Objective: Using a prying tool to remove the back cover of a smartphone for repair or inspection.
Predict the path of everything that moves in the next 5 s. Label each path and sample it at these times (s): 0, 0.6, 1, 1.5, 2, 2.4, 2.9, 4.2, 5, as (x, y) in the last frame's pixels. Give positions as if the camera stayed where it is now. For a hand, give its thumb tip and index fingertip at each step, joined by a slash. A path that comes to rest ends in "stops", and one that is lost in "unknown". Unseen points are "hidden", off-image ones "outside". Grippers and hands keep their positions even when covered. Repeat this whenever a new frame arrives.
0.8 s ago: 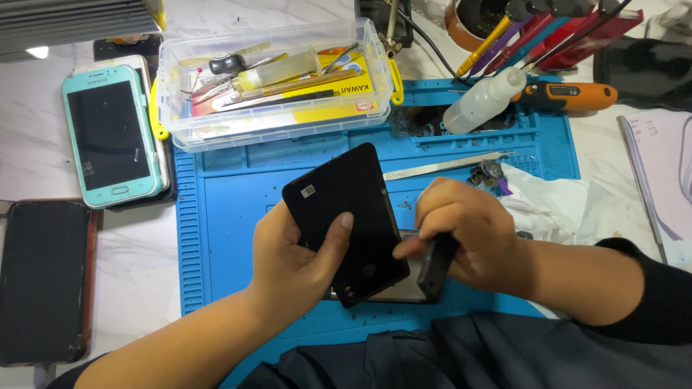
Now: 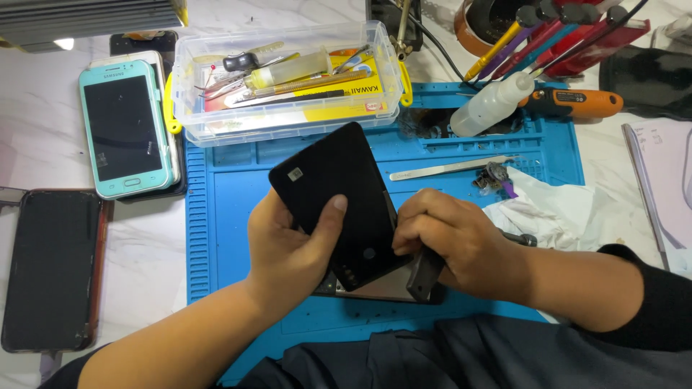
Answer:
black phone back cover: (339, 205) (293, 170) (272, 165) (266, 162) (325, 190) (346, 208) (345, 212) (334, 179) (330, 197)
black prying tool: (426, 268) (431, 335) (452, 384) (455, 328) (431, 223) (426, 224) (415, 214) (451, 194) (457, 201)
left hand: (338, 200)/(329, 194) (274, 147)/(254, 122) (255, 139)/(234, 108) (244, 123)/(226, 113) (303, 168)/(297, 153) (350, 193)/(349, 187) (336, 184)/(348, 182) (368, 225)/(381, 212) (347, 214)/(336, 218)
right hand: (400, 241)/(399, 244) (407, 299)/(397, 302) (405, 365)/(409, 368) (415, 322)/(407, 317) (402, 211)/(395, 192) (401, 210)/(399, 207) (405, 201)/(409, 210) (430, 192)/(416, 220) (405, 223)/(407, 207)

